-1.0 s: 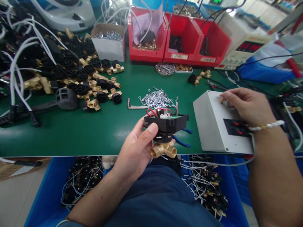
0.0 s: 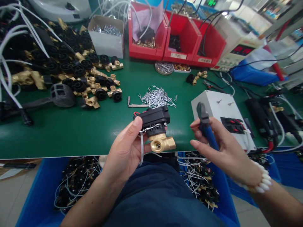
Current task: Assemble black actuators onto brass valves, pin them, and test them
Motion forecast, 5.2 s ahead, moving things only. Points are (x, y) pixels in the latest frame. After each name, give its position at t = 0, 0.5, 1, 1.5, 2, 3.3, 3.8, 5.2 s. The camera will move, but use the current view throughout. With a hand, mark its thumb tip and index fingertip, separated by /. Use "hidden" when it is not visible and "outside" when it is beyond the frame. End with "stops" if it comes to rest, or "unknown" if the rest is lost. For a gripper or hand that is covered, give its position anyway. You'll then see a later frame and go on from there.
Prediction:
black actuator assembled on brass valve: (157, 129) (158, 131) (160, 134) (161, 138) (158, 136) (159, 138) (160, 139) (154, 137)
blue-handled cutting pliers: (206, 125) (193, 129) (195, 130) (196, 134) (194, 132) (197, 133) (198, 135) (200, 129)
left hand: (141, 115)/(151, 112) (142, 116)/(157, 116) (148, 120)/(153, 118) (149, 123)/(151, 119) (145, 121)/(152, 118) (148, 123)/(154, 118) (145, 125)/(150, 121) (138, 120)/(149, 119)
right hand: (189, 139)/(191, 128) (193, 132)/(195, 114) (193, 132)/(194, 116) (198, 135)/(202, 133) (185, 138)/(192, 140) (195, 130)/(200, 125) (193, 133)/(199, 128) (180, 134)/(193, 136)

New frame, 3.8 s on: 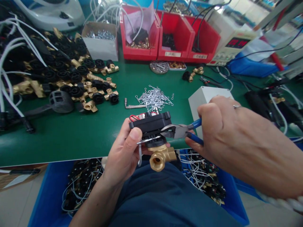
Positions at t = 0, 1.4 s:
blue-handled cutting pliers: (187, 131) (190, 125)
left hand: (137, 126)/(145, 121) (131, 121)/(144, 119)
right hand: (188, 130)/(193, 125) (175, 132)/(187, 133)

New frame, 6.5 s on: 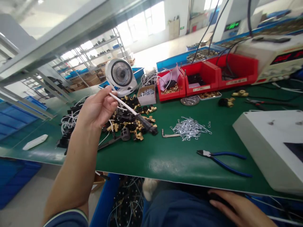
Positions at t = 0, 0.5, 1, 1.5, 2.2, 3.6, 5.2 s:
black actuator with white cable: hidden (141, 129) (150, 139) (150, 139) (150, 139) (150, 139) (202, 175)
white test cable with black connector: hidden outside outside outside outside (280, 195) (280, 195)
left hand: (113, 89)/(114, 92) (162, 152)/(158, 158) unknown
right hand: (210, 200)/(206, 194) (226, 207)/(215, 176) (215, 207)/(217, 204) (230, 211)/(223, 196) (258, 201)/(242, 190) outside (283, 116)/(276, 120)

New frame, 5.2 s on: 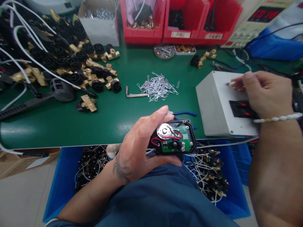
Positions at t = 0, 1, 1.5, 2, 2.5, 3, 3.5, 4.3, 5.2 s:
blue-handled cutting pliers: (182, 117) (182, 117) (182, 117) (182, 117) (182, 117) (182, 117) (182, 117) (182, 117) (189, 117)
black actuator with white cable: (172, 137) (171, 136) (150, 139) (148, 119) (146, 110) (149, 114) (144, 113) (137, 111) (137, 111)
brass valve with black collar: (87, 104) (87, 104) (87, 104) (84, 98) (129, 120) (180, 126) (177, 129) (166, 130) (145, 134)
left hand: (183, 166)/(171, 104) (183, 166)/(180, 107) (147, 140)/(150, 138) (98, 105)/(88, 94) (145, 127)/(133, 119) (152, 120)/(145, 105) (149, 118)/(143, 104) (163, 132)/(170, 129) (147, 133)/(160, 135)
right hand: (242, 73)/(232, 79) (223, 129)/(222, 84) (152, 153)/(150, 125) (147, 127)/(154, 108) (143, 151)/(148, 115) (176, 139)/(166, 124) (177, 137)/(164, 128) (176, 139)/(176, 117) (203, 116)/(193, 134)

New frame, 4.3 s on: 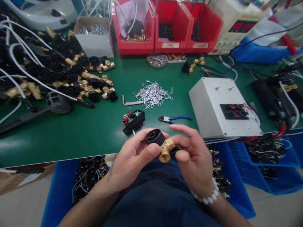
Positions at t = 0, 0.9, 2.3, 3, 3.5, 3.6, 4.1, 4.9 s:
blue-handled cutting pliers: (174, 120) (183, 125) (175, 148) (171, 146) (171, 146) (171, 146) (169, 145) (174, 123)
brass valve with black collar: (160, 144) (144, 149) (141, 139) (139, 140) (139, 140) (138, 139) (139, 139) (141, 137)
left hand: (160, 141)/(167, 136) (145, 143)/(157, 143) (167, 147)/(151, 126) (164, 147)/(150, 129) (164, 145)/(149, 132) (163, 144)/(148, 130) (162, 144)/(148, 131) (162, 144)/(159, 132)
right hand: (172, 147)/(171, 124) (196, 123)/(189, 140) (164, 142)/(160, 167) (162, 142)/(158, 167) (163, 141)/(158, 165) (163, 140)/(158, 165) (161, 140)/(158, 165) (162, 135)/(163, 128)

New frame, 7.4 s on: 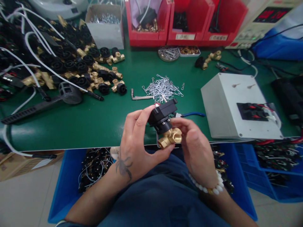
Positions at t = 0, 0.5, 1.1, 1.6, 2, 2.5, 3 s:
black actuator with white cable: (162, 113) (181, 126) (152, 114) (155, 115) (155, 118) (158, 118) (159, 118)
brass valve with black collar: (169, 135) (189, 151) (160, 129) (162, 131) (161, 134) (165, 133) (165, 133)
small metal cotter pin: hidden hidden hidden (177, 104) (171, 103) (162, 121) (165, 119)
left hand: (170, 141)/(159, 106) (191, 155)/(182, 120) (162, 132)/(147, 110) (165, 135)/(150, 109) (165, 137)/(152, 108) (169, 136)/(157, 107) (168, 136)/(157, 108)
right hand: (185, 124)/(170, 119) (213, 110)/(187, 112) (169, 98)/(174, 99) (180, 106)/(176, 105) (172, 101)/(169, 102) (168, 116)/(164, 121) (175, 113)/(169, 102)

